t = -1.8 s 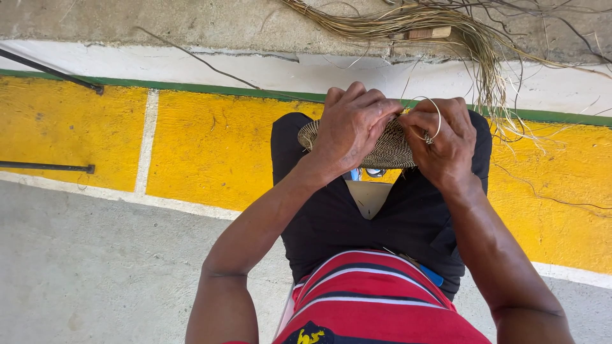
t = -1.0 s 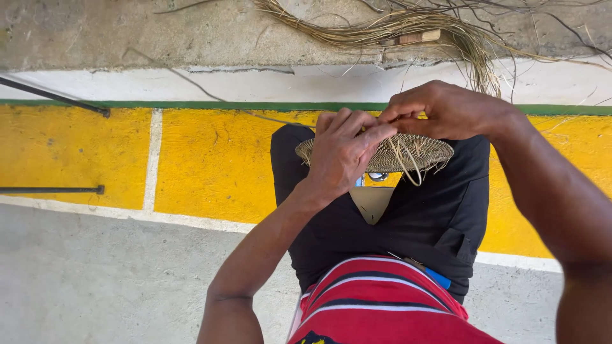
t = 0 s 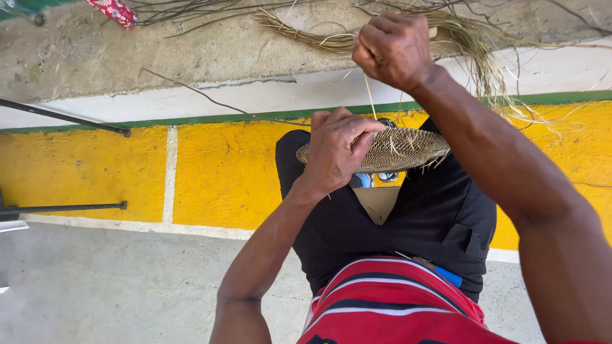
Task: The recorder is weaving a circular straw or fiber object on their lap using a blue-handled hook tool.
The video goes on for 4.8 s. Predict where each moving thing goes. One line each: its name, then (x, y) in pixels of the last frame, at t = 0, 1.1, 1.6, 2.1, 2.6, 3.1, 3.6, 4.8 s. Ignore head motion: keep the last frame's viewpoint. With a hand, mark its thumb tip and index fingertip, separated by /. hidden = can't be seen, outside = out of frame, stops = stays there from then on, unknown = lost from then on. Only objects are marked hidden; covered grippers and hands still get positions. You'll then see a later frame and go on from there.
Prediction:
round woven straw disc: (374, 151) (354, 162) (356, 164) (356, 166) (355, 168) (355, 166) (355, 168) (359, 163)
thin pale straw strand: (369, 96) (405, 113) (410, 122) (402, 133) (401, 133) (398, 132) (396, 135) (376, 112)
left hand: (376, 137)/(382, 129) (361, 149)/(356, 132) (356, 152)/(363, 139) (366, 157)/(366, 146) (365, 158)/(365, 152) (361, 152)/(363, 148) (359, 162)/(363, 155) (365, 159)/(366, 150)
right hand: (367, 36)/(378, 54) (386, 157)/(383, 149) (387, 159)/(384, 152) (386, 164)/(387, 158) (383, 169)/(384, 161) (375, 159)/(379, 147) (377, 161)/(381, 154) (380, 80)/(378, 79)

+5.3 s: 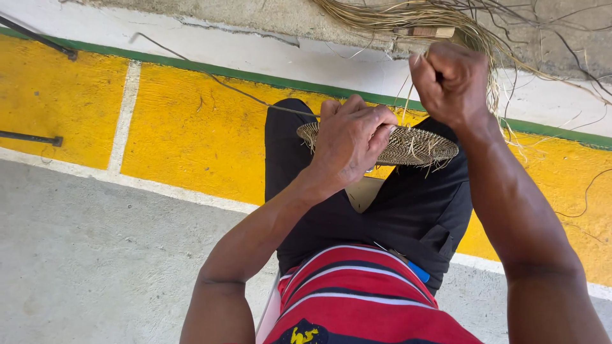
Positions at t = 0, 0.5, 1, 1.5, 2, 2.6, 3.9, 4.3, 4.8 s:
thin pale straw strand: (406, 103) (426, 92) (434, 91) (428, 96) (407, 132) (420, 84) (419, 86) (418, 87) (409, 108)
left hand: (393, 130)/(393, 125) (386, 122)/(399, 103) (382, 115)/(396, 105) (384, 120)/(401, 106) (385, 120)/(403, 109) (389, 111)/(386, 106) (379, 111)/(394, 99) stops
right hand: (415, 58)/(431, 82) (491, 38)/(484, 55) (406, 122)/(414, 125) (403, 124)/(415, 118) (408, 107)/(397, 91) (395, 91)/(383, 84) (401, 117)/(409, 112) (402, 116)/(410, 110) (394, 122)/(397, 114)

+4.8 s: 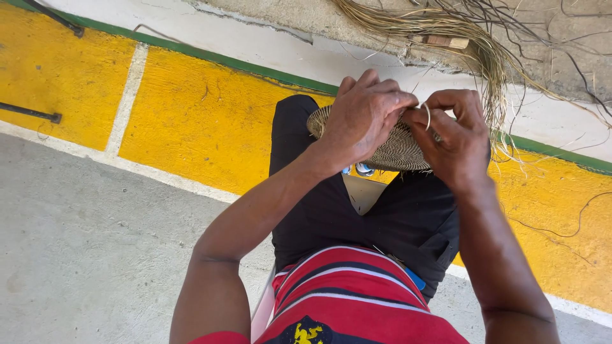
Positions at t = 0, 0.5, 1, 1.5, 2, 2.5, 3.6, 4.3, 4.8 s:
round woven straw disc: (385, 137) (395, 148) (403, 144) (396, 145) (388, 146) (386, 142) (389, 147) (392, 144) (392, 160)
thin pale straw strand: (427, 110) (408, 148) (414, 116) (396, 93) (441, 147) (434, 110) (406, 137) (406, 105) (400, 122)
left hand: (396, 112)/(413, 100) (400, 138)/(410, 126) (403, 134)/(415, 124) (396, 136)/(410, 124) (390, 135)/(406, 118) (393, 132)/(406, 116) (391, 138)/(413, 115) (397, 126)/(396, 115) (368, 152)/(370, 139)
right hand: (410, 123)/(414, 115) (406, 124)/(396, 117) (409, 105)/(406, 108) (396, 71)/(416, 84) (457, 171)/(445, 156) (414, 140)/(424, 131) (414, 115)/(407, 104) (406, 83)/(417, 92) (444, 130)/(445, 133)

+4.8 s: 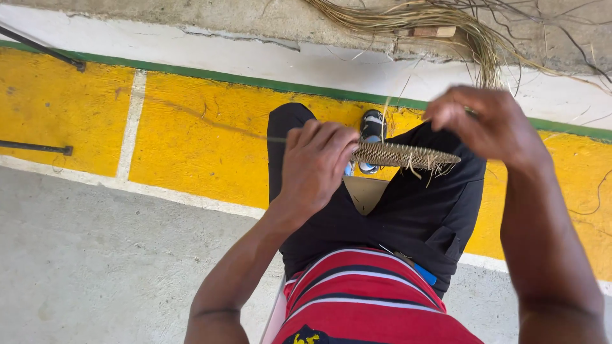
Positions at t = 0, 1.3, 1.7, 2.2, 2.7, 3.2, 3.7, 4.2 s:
round woven straw disc: (381, 154) (388, 159) (381, 163) (377, 163) (375, 163) (377, 160) (391, 167) (387, 164)
thin pale straw strand: (385, 115) (419, 118) (433, 116) (434, 120) (432, 124) (431, 121) (435, 125) (426, 126)
left hand: (356, 148)/(356, 135) (383, 168)/(377, 154) (373, 147)/(374, 145) (375, 153)/(374, 148) (386, 158)/(380, 142) (393, 155)/(389, 137) (381, 184)/(382, 172) (406, 178)/(413, 168)
right hand: (433, 117)/(435, 119) (419, 163)/(417, 148) (416, 170)/(410, 155) (415, 168)/(404, 155) (408, 167)/(403, 155) (413, 163)/(403, 149) (424, 190)/(446, 168) (422, 182)/(431, 170)

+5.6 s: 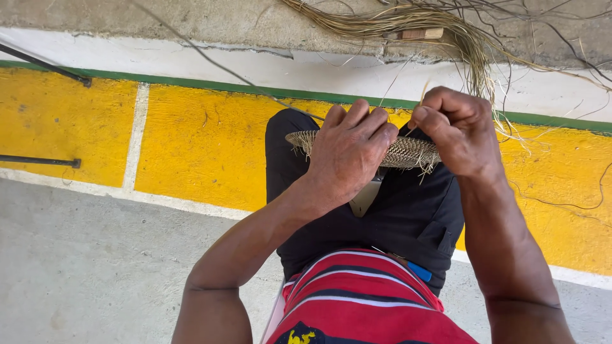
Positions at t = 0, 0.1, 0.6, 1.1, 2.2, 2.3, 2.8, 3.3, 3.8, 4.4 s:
thin pale straw strand: (421, 100) (427, 93) (428, 139) (431, 123) (400, 108) (400, 103) (415, 116) (426, 120) (420, 114) (410, 125)
left hand: (391, 143)/(389, 135) (391, 144)/(389, 137) (392, 135)/(408, 121) (388, 129)/(405, 117) (388, 132)/(391, 118) (391, 132)/(393, 118) (379, 125)/(395, 111) (388, 125)/(398, 112) (387, 124)/(397, 109) (388, 128)/(402, 113)
right hand: (421, 110)/(418, 123) (423, 116)/(424, 134) (414, 171)/(422, 151) (408, 139)/(420, 135) (400, 98)/(403, 100) (401, 81)/(421, 96) (449, 128)/(441, 119) (410, 138)/(424, 131) (402, 129)/(418, 124) (407, 147)/(406, 125)

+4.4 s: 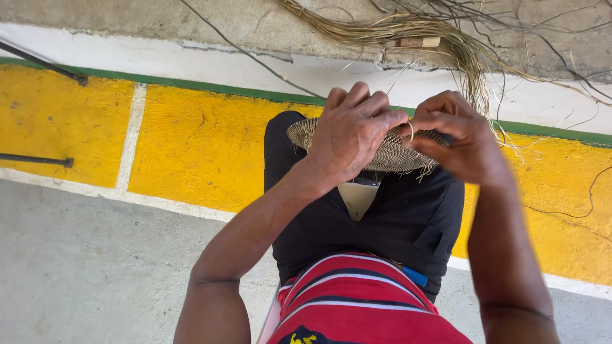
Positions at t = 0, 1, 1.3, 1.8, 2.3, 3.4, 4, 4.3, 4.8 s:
thin pale straw strand: (411, 129) (400, 104) (396, 105) (427, 135) (406, 130) (399, 134) (394, 113) (394, 108) (394, 126)
left hand: (390, 131)/(404, 117) (390, 127)/(396, 113) (387, 126)/(392, 115) (388, 125)/(398, 113) (390, 122)/(403, 111) (387, 138)/(402, 123) (390, 127)/(387, 112) (387, 127)/(388, 118) (385, 127)/(393, 116)
right hand: (408, 150)/(408, 129) (399, 76)/(429, 98) (394, 79)/(413, 99) (409, 148)/(419, 129) (406, 153)/(405, 148) (421, 104)/(418, 97) (396, 110)/(397, 107) (401, 83)/(420, 100) (421, 137)/(408, 134)

